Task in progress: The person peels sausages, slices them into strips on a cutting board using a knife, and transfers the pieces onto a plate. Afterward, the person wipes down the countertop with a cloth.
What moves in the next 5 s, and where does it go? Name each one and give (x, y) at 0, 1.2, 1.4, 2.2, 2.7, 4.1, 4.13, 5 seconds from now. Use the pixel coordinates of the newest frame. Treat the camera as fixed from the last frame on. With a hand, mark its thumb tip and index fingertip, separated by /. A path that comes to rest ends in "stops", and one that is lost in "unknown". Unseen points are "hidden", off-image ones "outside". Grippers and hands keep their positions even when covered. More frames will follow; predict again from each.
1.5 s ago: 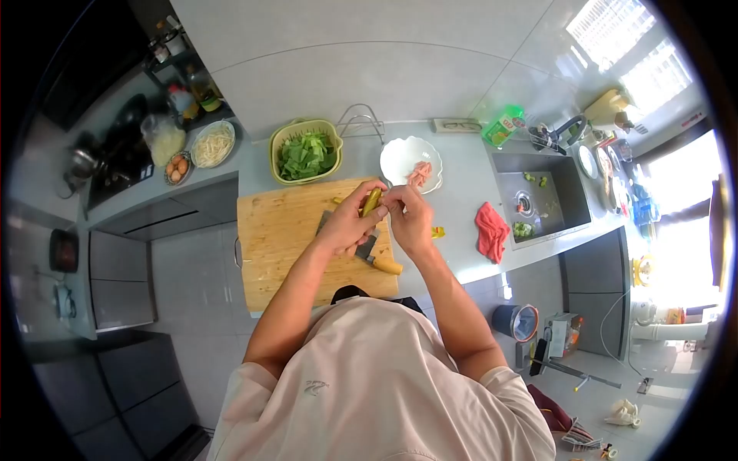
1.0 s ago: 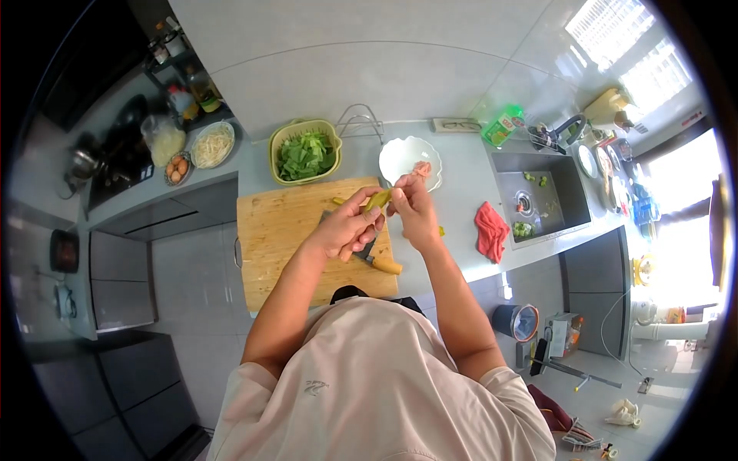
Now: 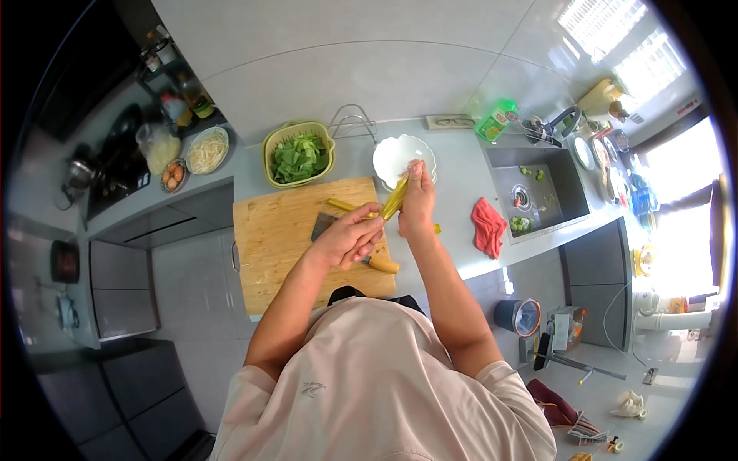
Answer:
cleaver with wooden handle: (362, 254) (350, 235) (345, 235) (324, 255) (319, 240) (313, 245) (314, 242) (337, 231)
pink sausage: (376, 216) (347, 248) (323, 251) (311, 261) (315, 249) (310, 248) (309, 247) (322, 239)
yellow plastic sausage wrapper: (394, 199) (417, 230) stops
left hand: (380, 217)/(386, 216) (339, 252)/(341, 242) (317, 256)/(322, 245) (312, 278)/(304, 260) (310, 264)/(305, 246) (309, 264)/(303, 246) (310, 264)/(303, 246) (322, 229)/(325, 229)
right hand: (416, 167)/(404, 166) (366, 256)/(366, 240) (367, 260)/(361, 241) (350, 258)/(355, 255) (346, 248)/(351, 246) (337, 249)/(345, 247) (338, 249)/(346, 246) (346, 244)/(356, 254)

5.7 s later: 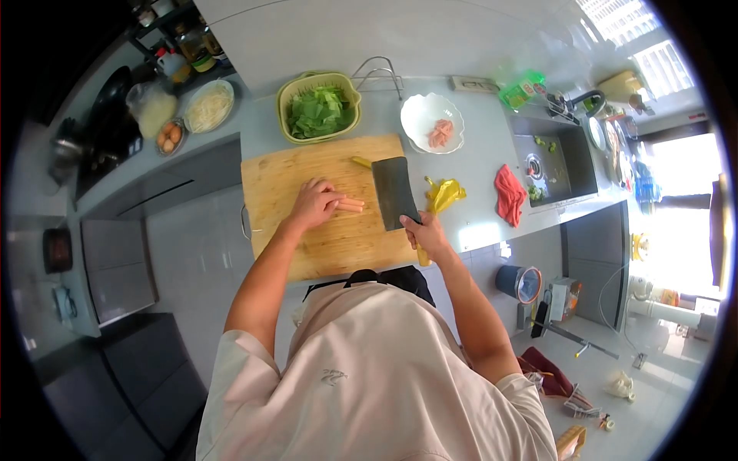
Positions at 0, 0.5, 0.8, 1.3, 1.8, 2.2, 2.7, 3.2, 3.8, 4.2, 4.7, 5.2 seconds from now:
cleaver with wooden handle: (397, 199) (368, 209) (366, 204) (365, 208) (370, 207) (363, 210) (364, 213) (362, 210) (363, 211) (356, 212) (360, 209) (352, 213)
left hand: (336, 201)/(343, 196) (343, 218)/(346, 203) (347, 219)/(348, 203) (347, 220)/(348, 203) (347, 220)/(348, 203) (347, 220)/(348, 205) (343, 219)/(344, 204) (340, 219)/(343, 205) (337, 218)/(342, 204) (335, 222)/(341, 204) (333, 219)/(339, 205) (328, 217)/(334, 203)
right hand: (400, 217)/(408, 229) (385, 229)/(389, 232) (387, 226)/(392, 227) (390, 224)/(396, 226) (390, 223)/(395, 227) (386, 228)/(392, 230) (385, 229)/(390, 232) (384, 231)/(390, 234) (381, 231)/(387, 233) (376, 233)/(383, 236) (381, 232)/(385, 235) (374, 235)/(379, 236)

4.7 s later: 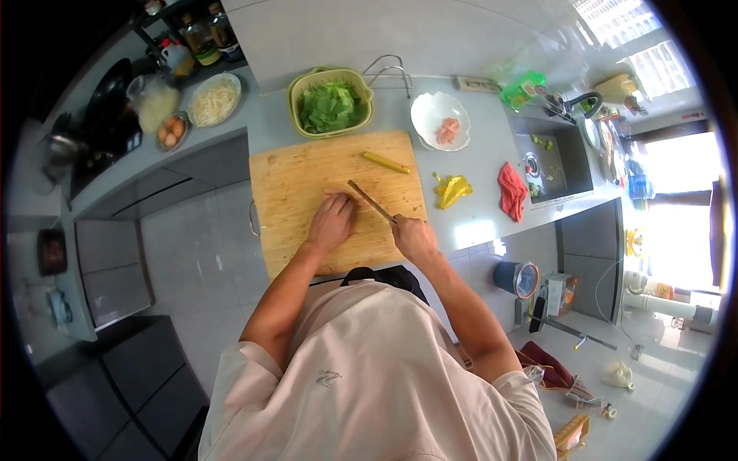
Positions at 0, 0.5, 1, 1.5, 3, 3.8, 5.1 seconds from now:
cleaver with wooden handle: (375, 204) (366, 208) (366, 207) (368, 206) (360, 204) stops
left hand: (347, 213)/(352, 200) (342, 212)/(348, 197) (342, 215)/(347, 198) (339, 212)/(343, 198) (333, 215)/(338, 198) (329, 214)/(332, 197) (325, 210)/(329, 199)
right hand: (396, 226)/(399, 229) (389, 229)/(393, 231) (387, 226)/(392, 229) (386, 227)/(393, 229) (379, 223)/(387, 226) stops

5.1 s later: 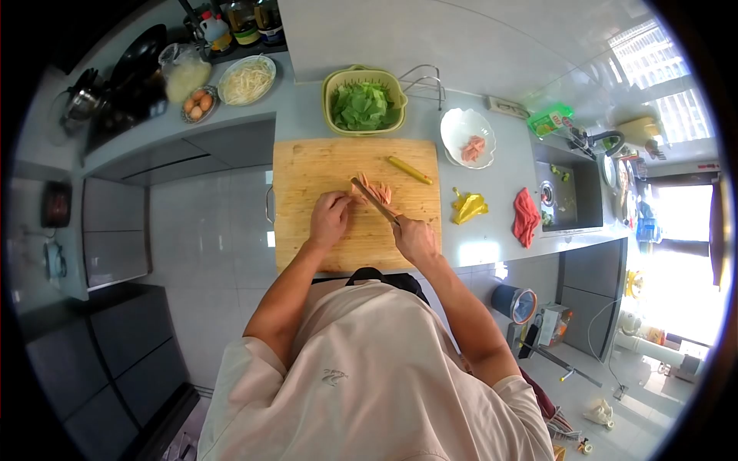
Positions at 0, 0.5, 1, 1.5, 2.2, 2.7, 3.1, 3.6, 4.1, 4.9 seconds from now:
cleaver with wooden handle: (377, 204) (373, 207) (374, 205) (371, 206) (368, 207) (388, 206) (395, 211) (401, 215) (409, 216) (414, 217)
left hand: (344, 207)/(350, 197) (346, 209)/(352, 197) (346, 208)/(351, 199) (345, 211)/(351, 198) (343, 212)/(350, 198) (356, 187)/(358, 178) (380, 189)/(381, 187) (375, 194)/(375, 191) (401, 213)/(399, 211) (361, 189)/(364, 183)
right hand: (395, 225)/(401, 228) (394, 228)/(401, 230) (392, 227)/(399, 229) (389, 226)/(396, 229) (389, 228)/(394, 228) (410, 225)/(404, 210) (421, 231)/(409, 216) (428, 238)/(418, 220) (424, 237)/(415, 220) (428, 241)/(428, 236)

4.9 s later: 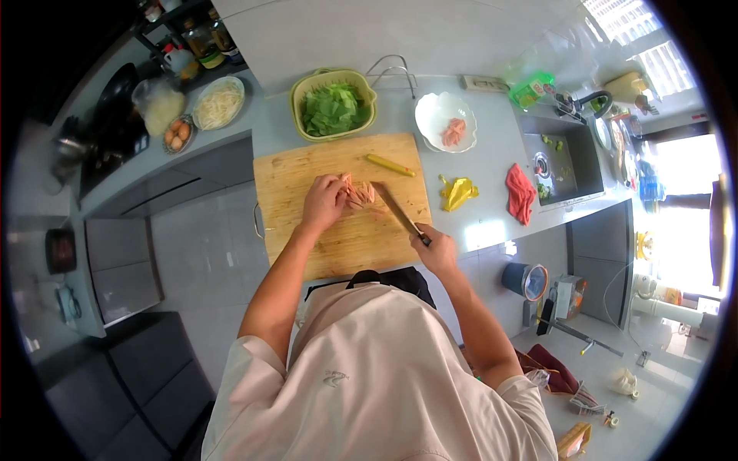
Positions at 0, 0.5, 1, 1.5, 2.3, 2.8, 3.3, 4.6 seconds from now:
cleaver with wooden handle: (399, 212) (401, 225) (360, 214) (427, 174) (477, 158) (442, 180) (419, 198) (405, 186)
pink sausage: (359, 194) (356, 193) (350, 198) (421, 159) (451, 130) (446, 129) stops
sausage in yellow casing: (390, 165) (390, 165) (390, 165) (390, 165) (390, 165) (402, 173) (381, 186) (380, 184)
left hand: (342, 192)/(344, 186) (351, 193)/(344, 175) (363, 198)/(350, 173) (437, 152)/(433, 134) (450, 128)/(449, 125) (399, 174)/(401, 165) (381, 195)/(382, 183) (376, 190)/(381, 181)
right hand: (416, 235)/(416, 229) (402, 243)/(400, 248) (353, 234)/(353, 239) (423, 189)/(420, 192) (483, 174)/(480, 176) (454, 197)/(450, 199) (435, 220)/(437, 221) (425, 208)/(425, 210)

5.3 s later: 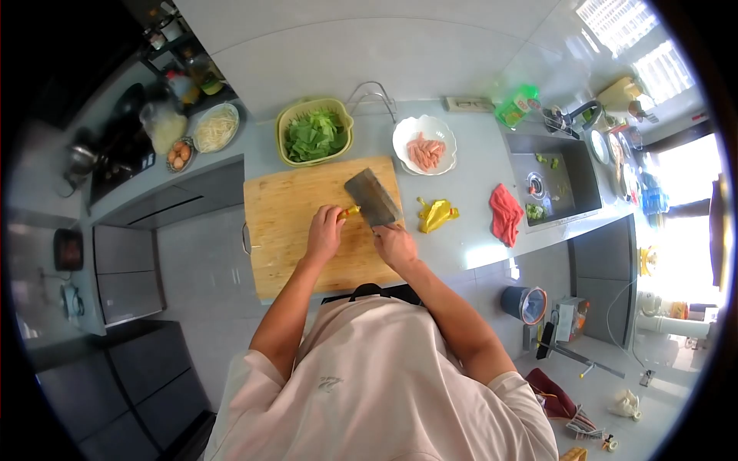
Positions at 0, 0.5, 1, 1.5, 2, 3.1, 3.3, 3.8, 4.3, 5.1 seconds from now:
sausage in yellow casing: (345, 212) (353, 214) (364, 229) (397, 202) (414, 187) (448, 193) (446, 190) (439, 199) (427, 197) (439, 202)
left hand: (343, 220)/(341, 208) (342, 223)/(345, 210) (359, 227)/(370, 217) (394, 194)/(402, 186) (413, 179)/(417, 170) (449, 186)/(453, 180) (447, 190)/(451, 184) (439, 192)/(443, 191) (428, 178)/(443, 194) (438, 211)/(442, 198)
right hand: (378, 237)/(375, 224) (372, 216)/(368, 208) (387, 214)/(385, 208) (429, 209)/(428, 198) (477, 212)/(475, 205) (477, 189)/(472, 183) (474, 189)/(469, 186) (465, 188)/(462, 192) (461, 197)/(450, 193) (467, 196)/(459, 202)

